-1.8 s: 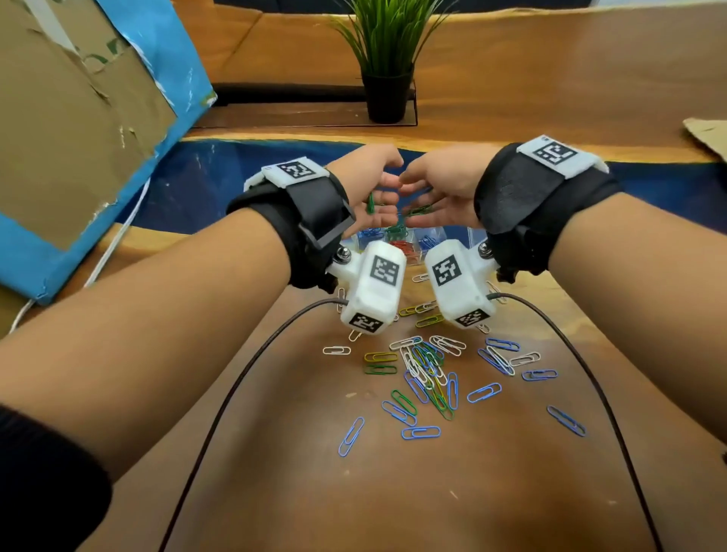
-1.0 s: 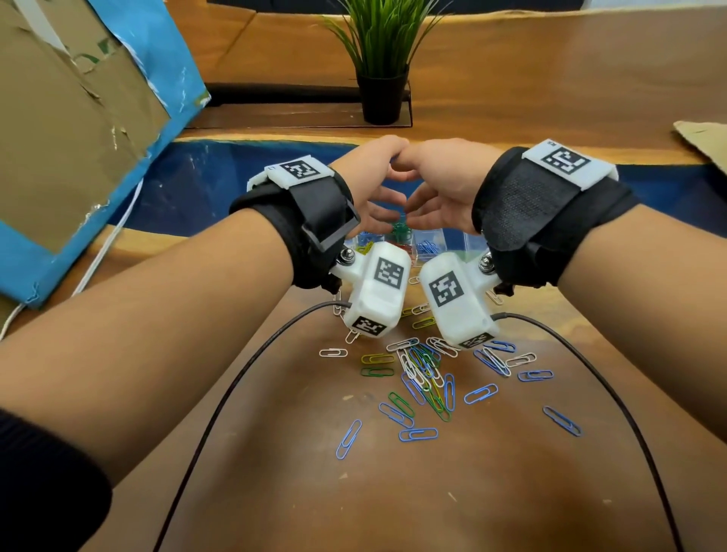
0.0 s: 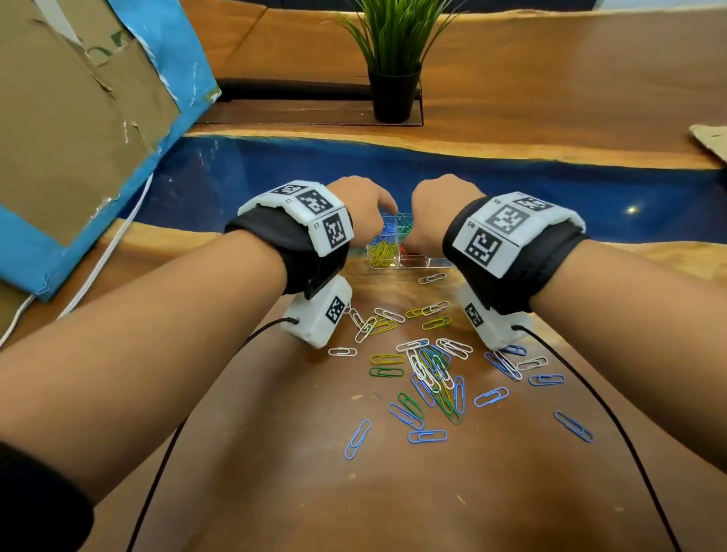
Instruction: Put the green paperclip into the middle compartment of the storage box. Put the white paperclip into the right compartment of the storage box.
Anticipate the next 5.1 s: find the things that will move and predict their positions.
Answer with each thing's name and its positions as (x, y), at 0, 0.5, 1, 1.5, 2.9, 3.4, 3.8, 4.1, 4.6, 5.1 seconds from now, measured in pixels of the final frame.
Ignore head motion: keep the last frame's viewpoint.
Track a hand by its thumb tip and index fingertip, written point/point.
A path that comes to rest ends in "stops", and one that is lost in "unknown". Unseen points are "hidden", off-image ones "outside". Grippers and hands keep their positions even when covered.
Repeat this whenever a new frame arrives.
white paperclip: (390, 315) (390, 315) (390, 315) (390, 315) (390, 315) (390, 315) (390, 315) (390, 315) (386, 313) (423, 280)
left hand: (369, 212)/(399, 202) (374, 228)/(406, 205) (369, 226)/(406, 207) (370, 225)/(410, 210) (388, 239)/(388, 226) (381, 317)/(356, 319) (365, 323)/(355, 331) (360, 295)/(369, 287) (352, 294)/(342, 290) (351, 292)/(338, 290)
right hand: (409, 233)/(425, 226) (417, 228)/(424, 229) (408, 235)/(412, 233) (404, 233)/(406, 226) (431, 231)/(408, 224) (395, 347)/(396, 339) (415, 292)/(390, 296) (392, 263)/(398, 273) (378, 305)/(387, 299) (432, 287)/(403, 279)

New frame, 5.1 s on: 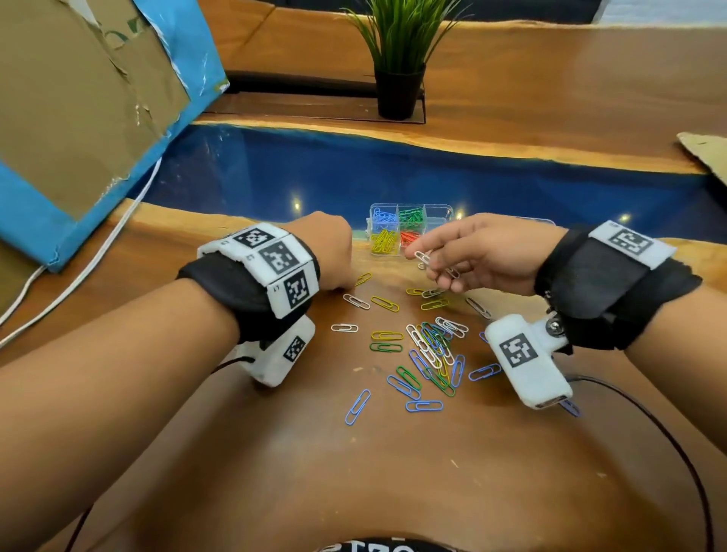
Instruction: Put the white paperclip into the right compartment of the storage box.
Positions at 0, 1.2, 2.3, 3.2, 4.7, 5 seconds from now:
white paperclip: (344, 328) (344, 328) hidden (427, 190) hidden hidden
white paperclip: (424, 261) (468, 262) hidden (478, 194) hidden hidden
left hand: (353, 273)/(341, 272) (353, 292)/(344, 288) (366, 297)/(358, 290) (458, 156)/(454, 179) (395, 246)/(395, 253) (392, 286)/(390, 288)
right hand: (431, 269)/(405, 260) (475, 287)/(469, 256) (445, 326)/(453, 323) (462, 182)/(450, 184) (438, 219)/(428, 226) (443, 313)/(434, 321)

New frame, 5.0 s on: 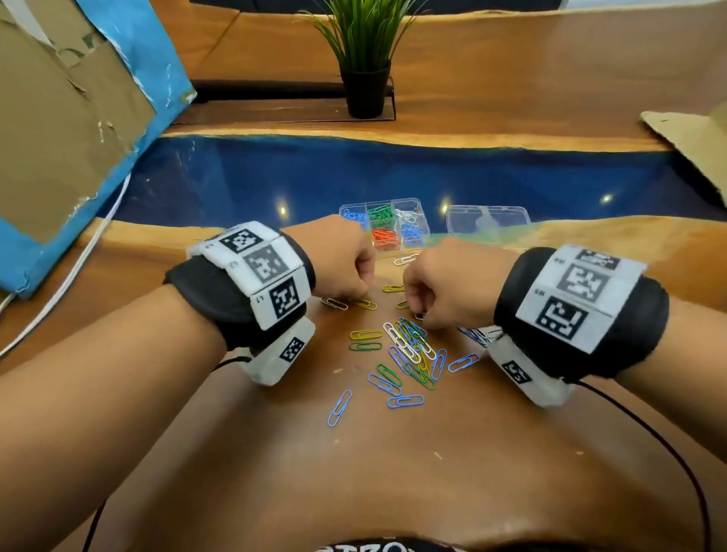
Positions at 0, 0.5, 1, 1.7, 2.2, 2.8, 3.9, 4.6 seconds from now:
white paperclip: (335, 303) (341, 307) (341, 307) hidden hidden hidden (388, 190) hidden
white paperclip: (406, 258) (406, 258) (406, 258) (406, 258) (416, 257) hidden (388, 189) hidden
white paperclip: (458, 286) (458, 286) (458, 286) (458, 286) (489, 263) hidden (466, 189) hidden
white paperclip: (420, 316) hidden hidden hidden hidden hidden (465, 204) hidden
left hand: (367, 285)/(366, 287) (337, 297)/(354, 297) (337, 311)/(348, 306) (422, 248)/(414, 257) (412, 250)/(405, 248) (412, 278)/(399, 272) (416, 146)/(419, 184) (429, 122)/(426, 161)
right hand: (419, 308)/(411, 316) (415, 310)/(399, 308) (450, 277)/(453, 285) (481, 251)/(471, 255) (458, 263)/(476, 268) (459, 279)/(479, 284) (430, 186)/(442, 190) (409, 160)/(409, 179)

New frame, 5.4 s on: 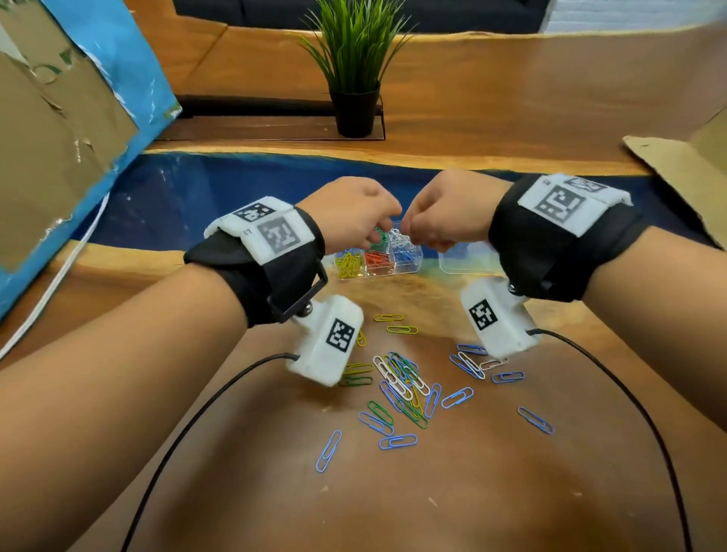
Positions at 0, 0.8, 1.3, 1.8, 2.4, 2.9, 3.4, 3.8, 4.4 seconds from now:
blue paperclip: (457, 397) (457, 397) (457, 397) (457, 397) (457, 397) (443, 403) (449, 352) hidden hidden
blue paperclip: (508, 377) (508, 377) (503, 379) (501, 379) (559, 365) hidden hidden hidden hidden
blue paperclip: (473, 349) (473, 349) (473, 349) (461, 362) hidden hidden hidden hidden hidden
left hand: (398, 202)/(403, 213) (466, 350)/(463, 344) (455, 358)/(444, 354) (452, 367)/(449, 360) (482, 349)/(506, 360) (468, 384)/(457, 373) (480, 351)/(476, 354) (387, 343)/(399, 343) (353, 298)/(379, 298)
right hand: (411, 226)/(407, 238) (482, 343)/(470, 341) (509, 374)/(509, 373) (509, 377)/(508, 379) (561, 366)/(546, 368) (522, 420)/(532, 419) (532, 385)/(519, 371) (428, 406)/(414, 401) (431, 349)/(458, 355)

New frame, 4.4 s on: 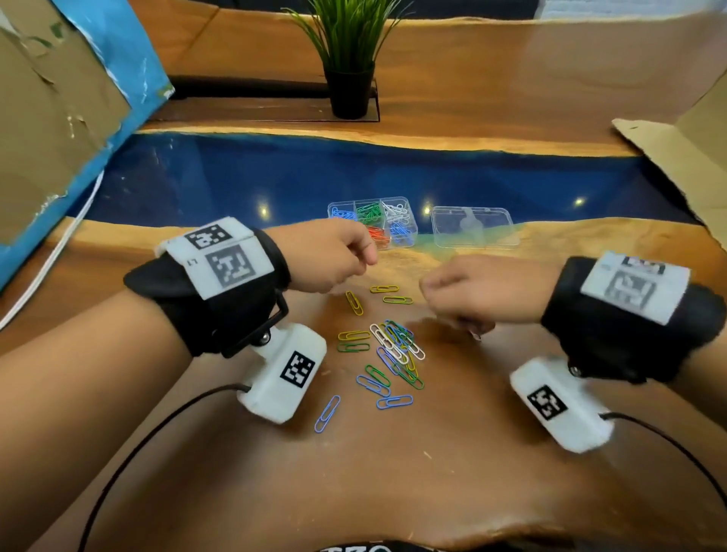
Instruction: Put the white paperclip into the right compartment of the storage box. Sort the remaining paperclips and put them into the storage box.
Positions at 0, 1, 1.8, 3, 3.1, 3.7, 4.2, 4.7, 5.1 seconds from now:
left hand: (350, 267)/(376, 265) (347, 181)/(368, 174) (313, 188)/(345, 179) (346, 201)/(365, 206) (363, 220)/(374, 226) (379, 354)/(376, 353) (379, 340)/(379, 346) (368, 329)/(393, 316) (357, 304)/(373, 297)
right hand: (426, 313)/(451, 317) (386, 167)/(379, 187) (400, 187)/(391, 195) (442, 231)/(429, 238) (454, 257)/(448, 264) (437, 290)/(430, 292) (401, 310)/(407, 322) (405, 318)/(408, 318) (419, 315)/(443, 319)

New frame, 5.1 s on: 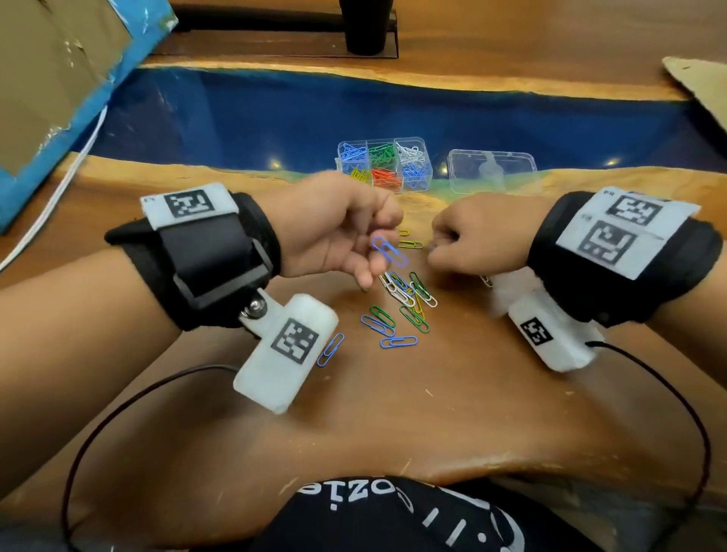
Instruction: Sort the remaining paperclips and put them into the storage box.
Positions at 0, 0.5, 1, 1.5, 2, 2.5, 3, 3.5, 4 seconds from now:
blue paperclip: (399, 341) (399, 341) (399, 341) (399, 341) (399, 341) (399, 341) (396, 342) (388, 317) hidden
blue paperclip: (378, 326) (378, 326) (389, 308) (323, 273) (330, 251) hidden hidden hidden hidden
green paperclip: (383, 316) (383, 316) (383, 303) (328, 278) (334, 255) (341, 277) stops
left hand: (364, 236)/(380, 229) (388, 300)/(391, 295) (390, 313)/(381, 304) (334, 264)/(356, 267) (351, 273)/(387, 250) (318, 248)/(398, 216) (353, 348)/(334, 330) (343, 341)/(327, 334) (326, 222)/(318, 221)
right hand: (429, 258)/(454, 263) (434, 241)/(430, 249) (416, 271)/(429, 276) (405, 246)/(399, 248) (391, 273)/(395, 270) (405, 269)/(418, 270) (393, 332)/(385, 323) (382, 323)/(401, 319) (400, 115)/(388, 107)

